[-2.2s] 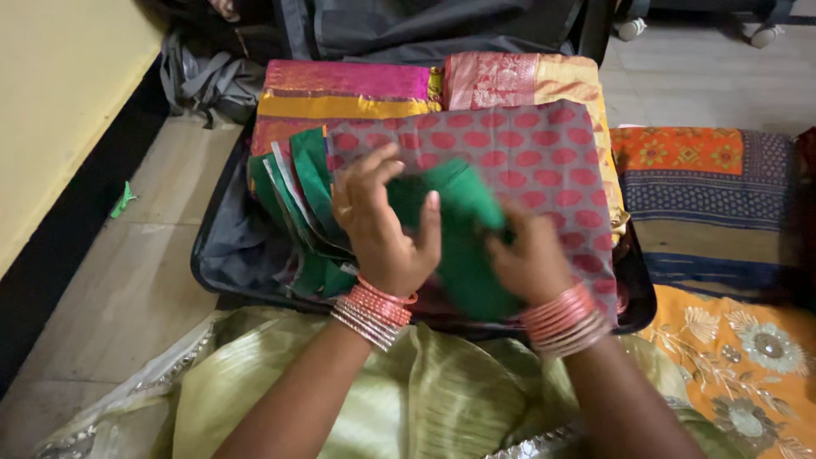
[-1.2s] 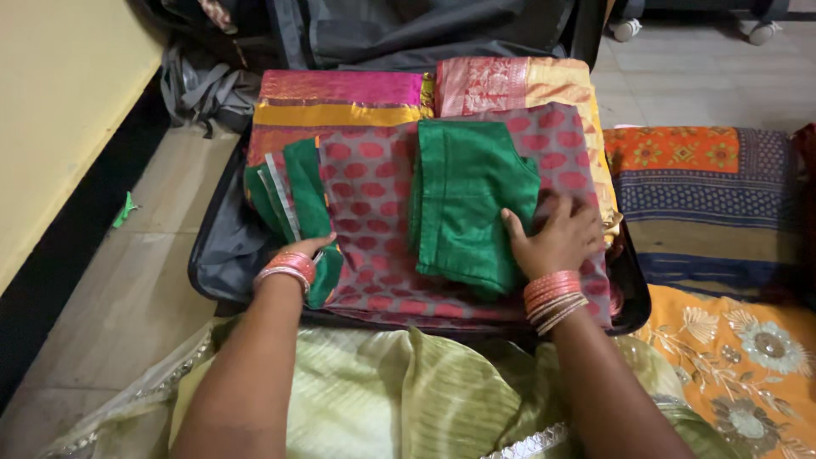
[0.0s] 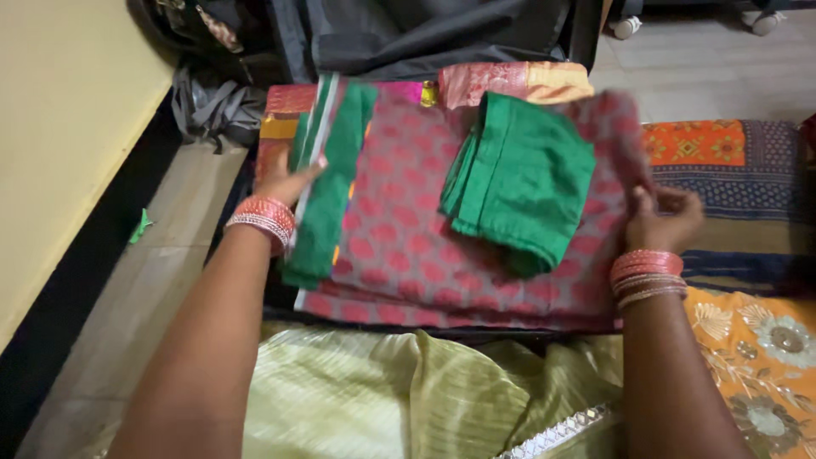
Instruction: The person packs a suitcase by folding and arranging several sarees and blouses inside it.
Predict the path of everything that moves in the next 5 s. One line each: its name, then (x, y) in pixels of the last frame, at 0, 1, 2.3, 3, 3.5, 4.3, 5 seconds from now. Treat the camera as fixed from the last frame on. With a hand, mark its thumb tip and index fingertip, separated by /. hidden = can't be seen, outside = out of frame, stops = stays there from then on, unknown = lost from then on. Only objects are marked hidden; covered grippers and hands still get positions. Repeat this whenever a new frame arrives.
grey saree with red dots and green border: (440, 217) (434, 220) (518, 205) (456, 222) (429, 218) (432, 155) (442, 136)
left hand: (325, 164)/(313, 158) (320, 240)/(326, 215) (410, 192)/(393, 156) (280, 187)/(343, 174) (348, 197)/(351, 195) (311, 92)/(312, 77) (345, 122)/(346, 129)
right hand: (639, 192)/(658, 194) (523, 217)/(548, 169) (554, 232)/(556, 180) (460, 238)/(458, 176) (492, 206)/(494, 196) (613, 128)/(631, 137) (583, 94)/(584, 93)

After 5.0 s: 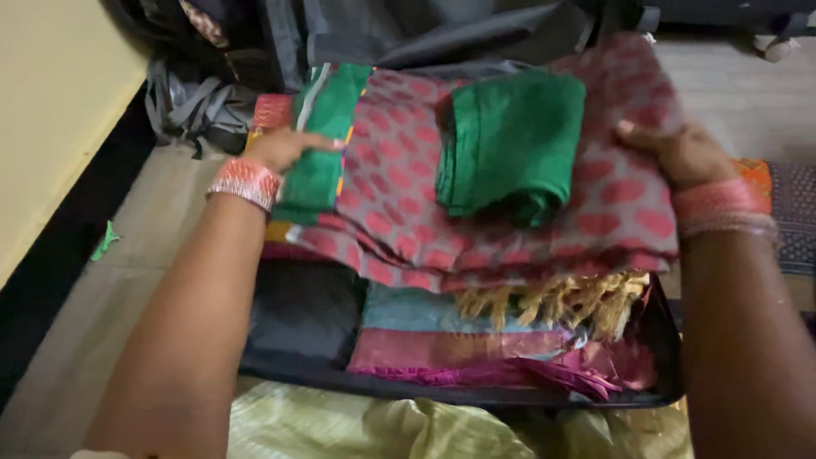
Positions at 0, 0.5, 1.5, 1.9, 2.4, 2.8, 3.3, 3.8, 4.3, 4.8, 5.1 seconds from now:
grey saree with red dots and green border: (459, 185) (439, 187) (509, 209) (501, 198) (525, 176) (523, 174) (525, 180) (521, 177) (523, 182) (492, 173) (509, 175)
left hand: (341, 147)/(341, 152) (318, 169)/(302, 154) (499, 126)/(479, 117) (554, 187)/(527, 165) (508, 185)/(513, 168) (562, 248)/(558, 189) (552, 272)/(539, 187) (475, 265)/(460, 261) (434, 209)/(421, 204) (434, 227)/(457, 232) (479, 228)/(452, 245)
right hand: (625, 129)/(623, 125) (611, 182)/(624, 169) (462, 253)/(460, 209) (508, 255)/(533, 231) (557, 174)/(564, 159) (615, 225)/(618, 209) (521, 185)/(543, 142) (545, 178)/(564, 141) (551, 199)/(595, 159) (488, 242)/(547, 198) (555, 248)/(596, 209)

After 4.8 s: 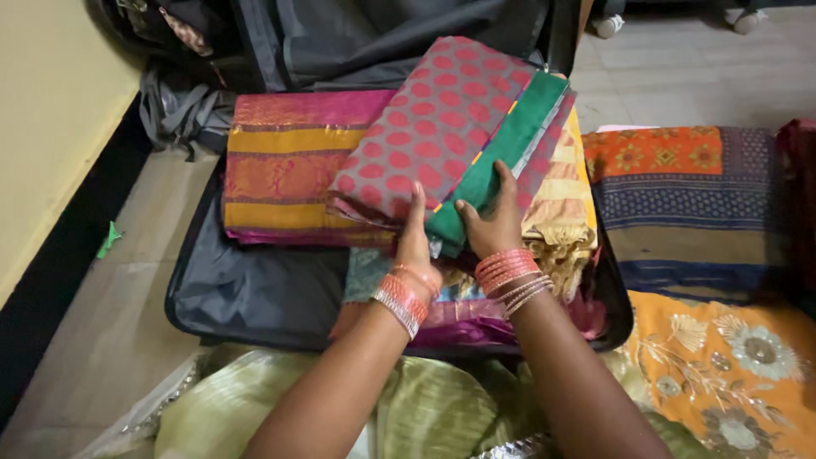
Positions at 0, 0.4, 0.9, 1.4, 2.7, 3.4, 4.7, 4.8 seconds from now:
grey saree with red dots and green border: (453, 140) (469, 142) (444, 146) (374, 181) (333, 258) (330, 269) (328, 277) (328, 276)
left hand: (405, 189)/(430, 197) (444, 186)/(427, 209) (424, 163)/(432, 174) (256, 190)/(282, 177) (259, 270)/(235, 246) (321, 258)/(318, 212) (289, 338)/(302, 265) (286, 339)/(300, 265)
right hand: (456, 202)/(501, 157) (515, 202)/(548, 166) (575, 162)/(538, 185) (587, 165)/(508, 155) (411, 262)/(443, 242) (361, 222)/(329, 173) (353, 342)/(328, 275) (351, 343)/(326, 276)

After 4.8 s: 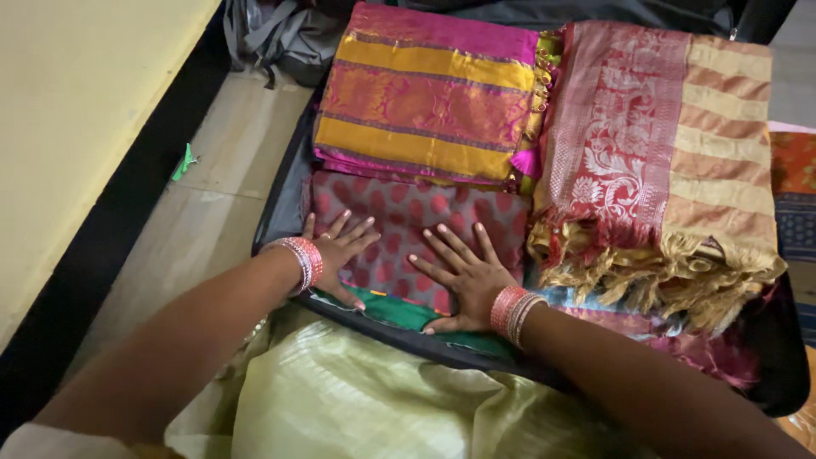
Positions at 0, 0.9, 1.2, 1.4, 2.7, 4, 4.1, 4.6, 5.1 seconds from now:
grey saree with red dots and green border: (411, 255) (414, 243) (417, 246) (414, 248) (414, 252) (414, 255) (412, 253) (407, 239) (409, 248)
left hand: (355, 314)/(377, 235) (357, 305)/(398, 212) (382, 275)/(381, 192) (378, 230)/(311, 195) (396, 292)/(378, 206) (397, 317)/(406, 220) (399, 313)/(396, 222) (371, 257)/(372, 233) (413, 306)/(376, 233)
right hand: (428, 336)/(413, 256) (426, 273)/(427, 205) (434, 277)/(430, 215) (439, 299)/(436, 236) (433, 323)/(438, 252) (445, 323)/(439, 230) (446, 321)/(441, 233) (467, 338)/(459, 245) (464, 340)/(463, 255)

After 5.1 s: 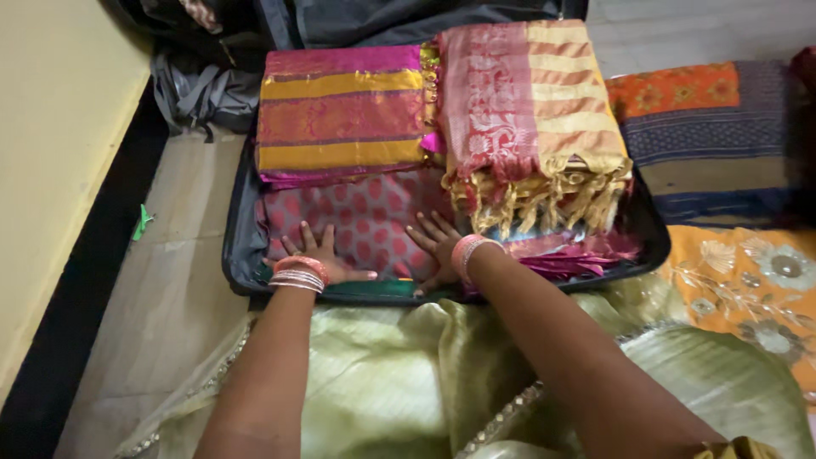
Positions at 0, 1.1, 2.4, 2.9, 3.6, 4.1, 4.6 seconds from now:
orange floral and navy saree: (704, 140) (704, 140) (704, 140) (704, 140) (708, 124) (717, 140) (726, 150)
left hand: (371, 278)/(327, 229) (471, 288)/(441, 243) (609, 198)/(598, 186) (690, 188)/(694, 158) (652, 164)/(687, 118) (690, 173)/(729, 149) (729, 140)/(718, 138)
right hand: (422, 298)/(404, 229) (500, 275)/(495, 242) (719, 170)/(700, 163) (705, 202)/(700, 201) (706, 157)/(710, 143) (770, 177)/(742, 160) (748, 163)/(731, 168)

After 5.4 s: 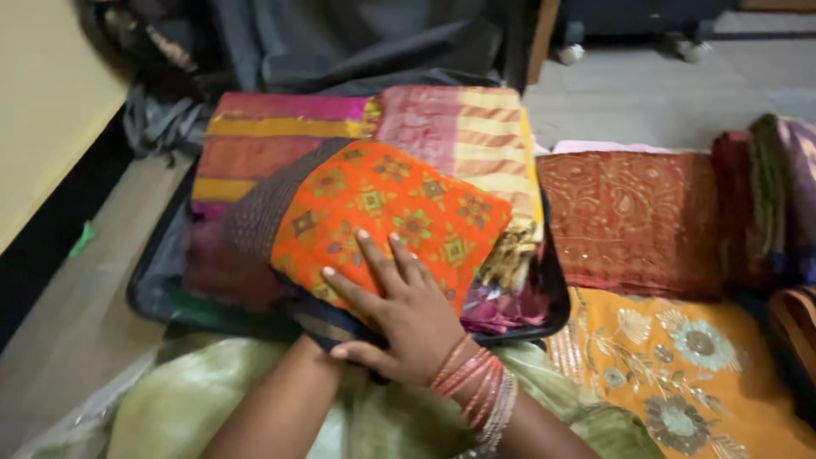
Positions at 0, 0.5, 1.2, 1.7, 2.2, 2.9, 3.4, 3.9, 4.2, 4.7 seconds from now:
orange floral and navy saree: (370, 229) (307, 266) (385, 105) (412, 164) (422, 170) (391, 140) (388, 178) stops
olive folded blouse: hidden hidden hidden hidden hidden hidden (327, 168) (327, 168) (341, 162) (316, 148)
left hand: (293, 298)/(315, 218) (216, 273)/(277, 209) (274, 157)/(345, 151) (367, 198)/(368, 209) (391, 219)/(391, 219) (388, 156)/(376, 160) (295, 204)/(270, 197) (317, 193)/(298, 168) (342, 186)/(325, 145) (270, 120)/(293, 133)
right hand: (333, 355)/(325, 268) (448, 229)/(412, 225) (492, 123)/(521, 91) (466, 200)/(520, 173) (423, 205)/(414, 161) (419, 141)/(405, 146) (550, 178)/(546, 164) (451, 169)/(441, 149) (377, 205)/(380, 159) (376, 181)/(385, 150)

